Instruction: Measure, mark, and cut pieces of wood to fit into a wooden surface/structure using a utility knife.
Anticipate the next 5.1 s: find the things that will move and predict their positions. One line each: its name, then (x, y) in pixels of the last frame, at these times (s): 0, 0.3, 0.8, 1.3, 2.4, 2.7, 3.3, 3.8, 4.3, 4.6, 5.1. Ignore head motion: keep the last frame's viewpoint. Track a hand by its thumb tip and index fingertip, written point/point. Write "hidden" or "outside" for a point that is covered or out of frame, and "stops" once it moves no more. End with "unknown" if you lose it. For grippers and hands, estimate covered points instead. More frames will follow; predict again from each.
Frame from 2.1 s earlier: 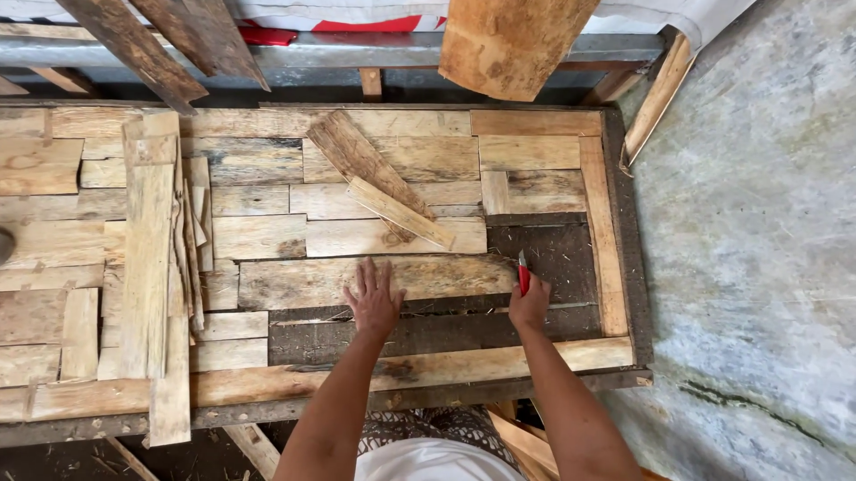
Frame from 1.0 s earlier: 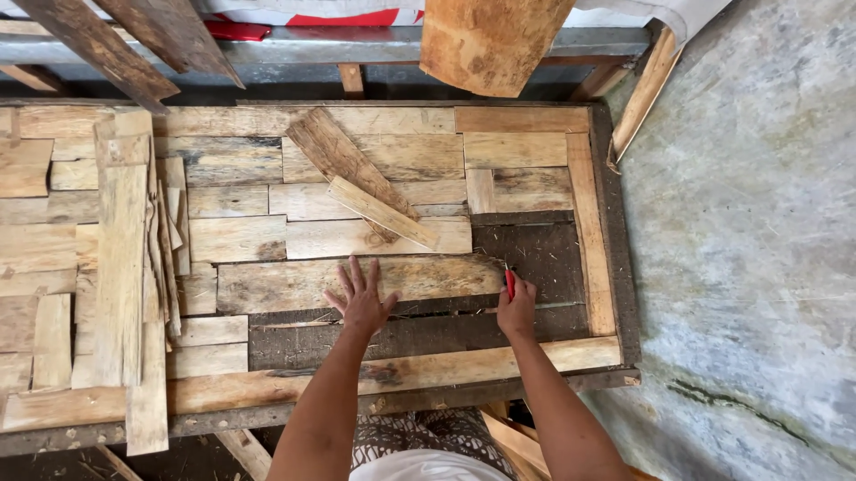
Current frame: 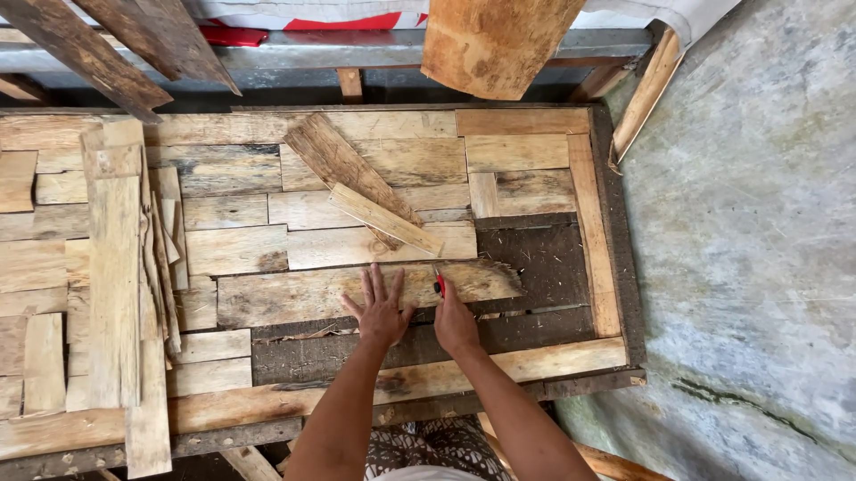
red utility knife: (439, 283) (438, 283) (438, 281) (438, 283) (434, 284) (440, 310) (436, 284) (435, 280) (440, 315) (448, 317) (436, 281)
right hand: (440, 301)/(448, 277) (437, 302)/(447, 276) (436, 300)/(447, 283) (436, 302)/(444, 291) (433, 309)/(448, 288) (435, 336)/(452, 316) (432, 302)/(443, 291) (432, 300)/(448, 283) (435, 341)/(451, 321) (443, 339)/(451, 331) (434, 297)/(450, 281)

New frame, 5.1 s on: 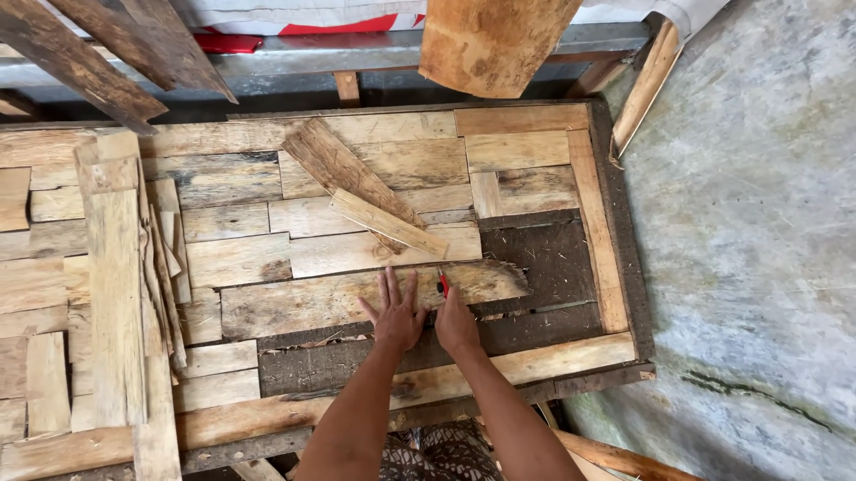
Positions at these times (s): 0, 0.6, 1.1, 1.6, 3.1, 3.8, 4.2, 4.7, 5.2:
red utility knife: (443, 285) (443, 291) (453, 332) (445, 287) (488, 323) (504, 252) (513, 254) (482, 288) (527, 282)
short wood offcut with dark end: hidden hidden hidden hidden (481, 291) (481, 291) (481, 291) (479, 294) (509, 315)
right hand: (441, 301)/(457, 284) (441, 314)/(457, 292) (452, 358)/(467, 336) (443, 307)/(457, 288) (475, 335)/(482, 343) (484, 265)/(491, 267) (494, 266)/(499, 263) (483, 304)/(496, 293) (522, 300)/(521, 296)

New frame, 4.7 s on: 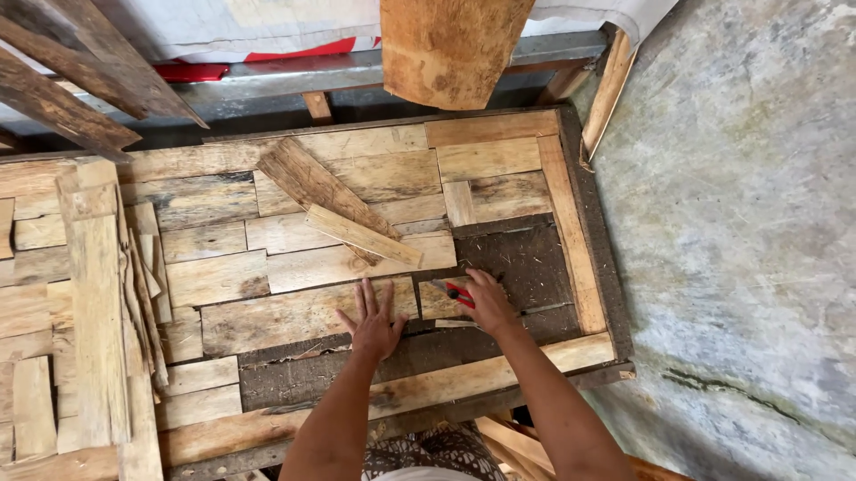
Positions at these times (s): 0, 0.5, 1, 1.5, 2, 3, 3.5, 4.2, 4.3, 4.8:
red utility knife: (456, 293) (500, 285) (535, 315) (539, 338) (543, 329) (530, 306) (443, 361) (397, 396) (397, 389) (434, 354)
short wood offcut with dark end: (448, 299) (477, 318) (505, 357) (502, 378) (504, 361) (494, 343) (402, 414) (332, 408) (330, 403) (375, 363)
thin wood sliver: (455, 323) (455, 323) (454, 343) (460, 342) (457, 339) hidden hidden hidden hidden hidden
left hand: (407, 312)/(390, 282) (407, 313)/(391, 281) (442, 346)/(442, 333) (437, 350)/(443, 335) (437, 347)/(444, 336) (452, 383)/(452, 386) (387, 435)/(385, 437) (333, 411)/(342, 413) (334, 407)/(342, 408) (353, 362)/(358, 362)
right hand: (458, 308)/(470, 297) (495, 303)/(495, 299) (521, 333)/(528, 337) (523, 354)/(525, 354) (526, 342)/(529, 343) (515, 322)/(520, 324) (431, 382)/(436, 385) (381, 410)/(384, 401) (381, 408)/(386, 399) (418, 369)/(420, 359)

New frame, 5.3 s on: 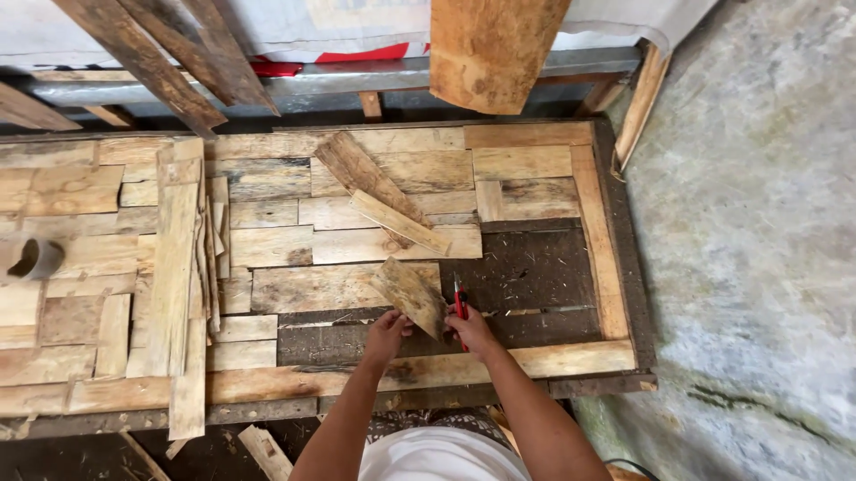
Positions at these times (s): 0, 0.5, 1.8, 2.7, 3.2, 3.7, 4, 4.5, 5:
red utility knife: (460, 306) (432, 272) (257, 284) (249, 285) (307, 282) (384, 257) (398, 294) (400, 303) (399, 305)
short wood offcut with dark end: (412, 297) (388, 261) (336, 213) stops
wide pale wood plank: (173, 278) (173, 278) (184, 260) (209, 275) (267, 281) (357, 283) (375, 325) (384, 333) (380, 334)
left hand: (404, 314)/(408, 314) (383, 297)/(387, 292) (188, 310)/(159, 302) (187, 301)/(200, 303) (239, 286)/(248, 284) (240, 289)/(255, 288) (269, 325)/(269, 322) (282, 345)/(282, 339) (281, 347)/(280, 342)
right hand: (446, 317)/(447, 310) (415, 285)/(417, 280) (250, 303)/(249, 301) (229, 302)/(235, 297) (291, 300)/(301, 299) (381, 270)/(376, 266) (399, 306)/(394, 305) (399, 311)/(401, 303) (402, 311)/(402, 303)

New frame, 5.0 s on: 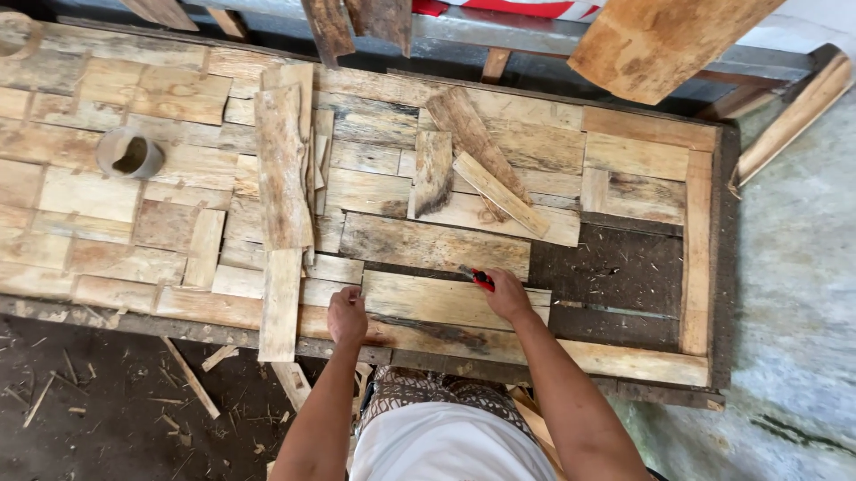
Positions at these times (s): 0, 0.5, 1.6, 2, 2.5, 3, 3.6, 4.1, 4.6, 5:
red utility knife: (480, 278) (564, 285) (564, 288) (567, 287) (544, 271) (441, 271) (421, 276) (419, 267) (378, 246) (375, 245)
very long pale wood plank: (281, 299) (281, 299) (281, 299) (281, 299) (281, 299) (281, 299) (281, 299) (281, 299) (289, 273) (290, 268)
left hand: (360, 297)/(358, 291) (364, 297)/(359, 288) (358, 296)/(355, 292) (369, 291)/(364, 278) (333, 289)/(330, 287) (353, 282)/(352, 268) (358, 281)/(358, 270) (348, 265)/(340, 256) (286, 249)/(246, 237) (289, 246)/(256, 236)
right hand: (483, 284)/(483, 276) (556, 291)/(553, 283) (553, 294)/(553, 286) (555, 293)/(558, 283) (534, 270)/(533, 269) (438, 274)/(439, 268) (421, 283)/(426, 272) (422, 276)/(422, 265) (369, 253)/(372, 249) (366, 253)/(367, 251)

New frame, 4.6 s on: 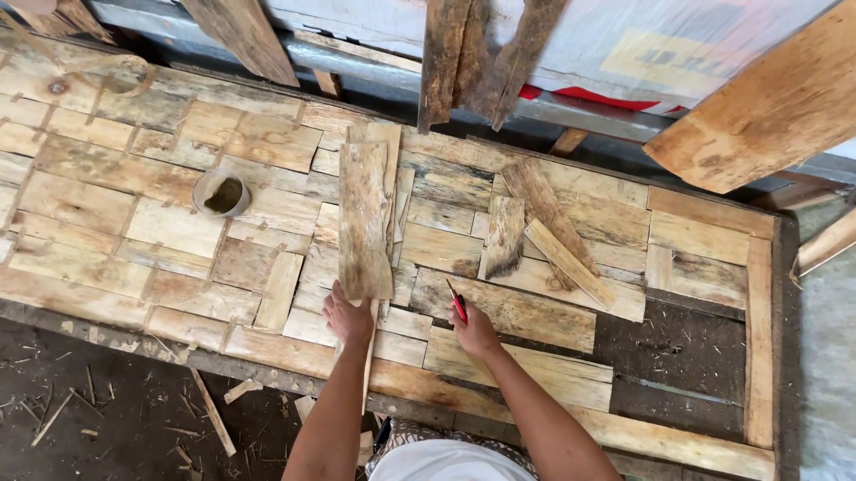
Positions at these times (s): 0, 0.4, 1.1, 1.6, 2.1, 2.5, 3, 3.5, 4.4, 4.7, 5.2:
red utility knife: (457, 305) (454, 304) (478, 307) (493, 311) (516, 339) (597, 359) (628, 360) (688, 372) (733, 369) (749, 381) (750, 375)
mottled brown plank with wavy edge: (364, 220) (366, 225) (443, 242) (459, 262) (486, 291) (516, 332) (566, 319) (574, 291) (619, 331) (624, 355) (627, 361)
very long pale wood plank: (368, 321) (368, 316) (369, 252) stops
left hand: (368, 297)/(333, 282) (370, 294)/(341, 281) (412, 302)/(410, 293) (436, 311)/(425, 289) (466, 337)/(474, 331) (486, 357)/(485, 332) (556, 359)/(560, 349) (612, 337)/(611, 335) (569, 310)/(566, 320) (598, 281)/(589, 275) (617, 299)/(591, 294)
right hand: (449, 311)/(450, 307) (446, 311)/(444, 309) (467, 301)/(463, 304) (472, 317)/(479, 314) (502, 333)/(492, 329) (591, 343)/(586, 335) (615, 353)/(603, 349) (669, 367)/(668, 367) (714, 362)/(713, 359) (730, 374)/(727, 370) (732, 370)/(730, 366)

